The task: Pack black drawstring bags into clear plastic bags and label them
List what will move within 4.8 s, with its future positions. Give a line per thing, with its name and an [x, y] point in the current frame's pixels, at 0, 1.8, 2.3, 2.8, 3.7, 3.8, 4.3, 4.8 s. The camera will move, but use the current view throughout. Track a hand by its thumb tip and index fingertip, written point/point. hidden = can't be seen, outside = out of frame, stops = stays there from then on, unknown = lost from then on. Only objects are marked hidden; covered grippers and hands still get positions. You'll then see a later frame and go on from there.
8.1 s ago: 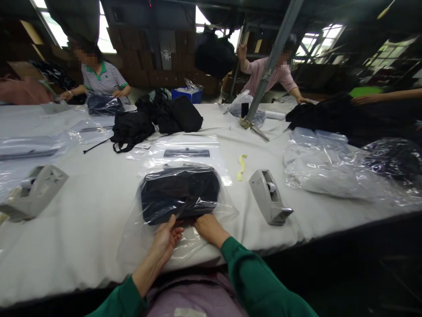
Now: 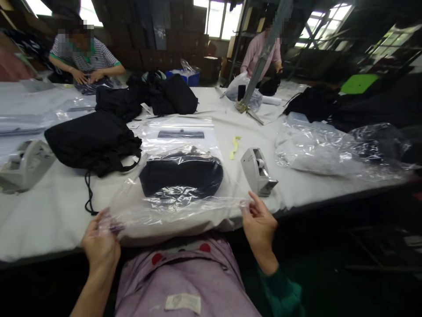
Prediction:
clear plastic bag: [179, 194] [183, 190] [183, 197] [182, 187] [180, 190] [180, 190] [179, 188] [178, 164]
left hand: [118, 216]/[111, 207] [138, 243]/[127, 223] [125, 229]/[120, 228] [134, 197]/[147, 189] [172, 218]/[181, 200] [171, 223]/[182, 204] [157, 233]/[166, 197] [139, 174]/[139, 177]
right hand: [239, 201]/[247, 190] [251, 231]/[247, 217] [248, 215]/[243, 210] [236, 181]/[225, 172] [214, 198]/[207, 195] [216, 205]/[207, 201] [221, 203]/[216, 205] [222, 162]/[222, 167]

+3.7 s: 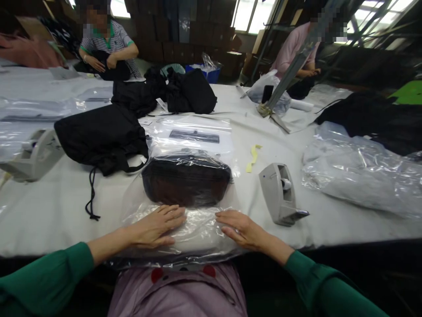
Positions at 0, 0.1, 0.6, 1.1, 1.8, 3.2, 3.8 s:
clear plastic bag: [185, 207] [185, 207] [184, 206] [187, 180] [190, 173] [188, 173] [186, 166]
left hand: [172, 240]/[185, 218] [170, 246]/[185, 223] [151, 261]/[169, 214] [140, 187]/[140, 190] [145, 172]/[147, 182] [149, 175]/[146, 183] [161, 183]/[164, 166]
right hand: [225, 226]/[215, 219] [225, 234]/[215, 226] [233, 235]/[226, 234] [240, 185]/[239, 189] [242, 170]/[242, 184] [238, 163]/[240, 176] [213, 166]/[210, 152]

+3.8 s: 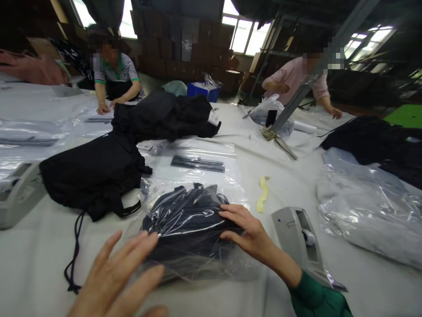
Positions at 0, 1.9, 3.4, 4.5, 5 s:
black drawstring bag: [188, 229] [179, 232] [192, 232] hidden hidden
clear plastic bag: [190, 235] [186, 248] [185, 247] hidden hidden
left hand: [157, 283]/[163, 260] [171, 234]/[178, 225] [167, 241]/[167, 223] unknown
right hand: [223, 233]/[220, 213] outside [219, 237]/[221, 219] [338, 284]/[332, 285] [341, 316]/[333, 316]

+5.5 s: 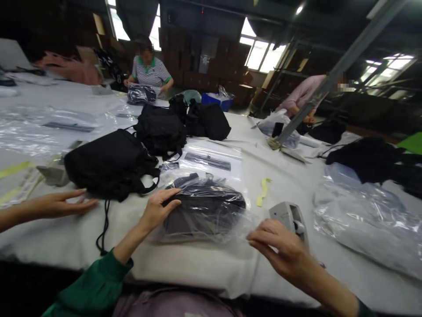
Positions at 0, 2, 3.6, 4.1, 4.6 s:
black drawstring bag: [201, 207] [199, 211] [201, 229] [206, 220] [211, 211]
clear plastic bag: [200, 211] [199, 214] [201, 231] [207, 221] [212, 211]
yellow label backing strip: [264, 191] [264, 191] [264, 191] [264, 191] [255, 183]
left hand: [179, 199]/[181, 190] [156, 213]/[155, 198] [215, 251]/[233, 244] unknown
right hand: [255, 240]/[251, 242] [251, 214]/[251, 200] [249, 226]/[245, 206] [266, 207]/[264, 203] [261, 179]/[261, 181]

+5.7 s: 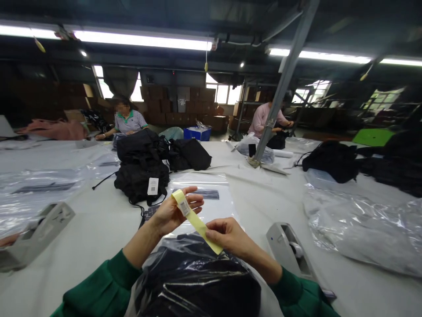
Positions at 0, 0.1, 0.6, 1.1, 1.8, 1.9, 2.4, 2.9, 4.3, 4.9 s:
black drawstring bag: [196, 282] [196, 282] [196, 282] [196, 282] [196, 282] [196, 282] [196, 282] [196, 282] [194, 275] [195, 273]
yellow label backing strip: [196, 221] [194, 219] [215, 222] [248, 219] [253, 227] [257, 229] [163, 279] outside hidden hidden
white barcode label: [185, 208] [188, 208] [227, 224] [247, 226] [253, 223] [256, 219] [226, 224] [204, 228] [189, 239] [190, 244]
left hand: [188, 191]/[195, 188] [192, 192]/[198, 189] [217, 214]/[219, 190] [252, 234]/[248, 214] [255, 223]/[252, 229] [253, 220]/[251, 230] [136, 243]/[138, 250] outside [177, 293]/[195, 263] [177, 275]/[191, 250]
right hand: [205, 229]/[202, 229] [210, 218]/[207, 215] [227, 219]/[222, 219] [253, 224]/[255, 219] [259, 227]/[254, 223] [259, 226]/[255, 223] unknown

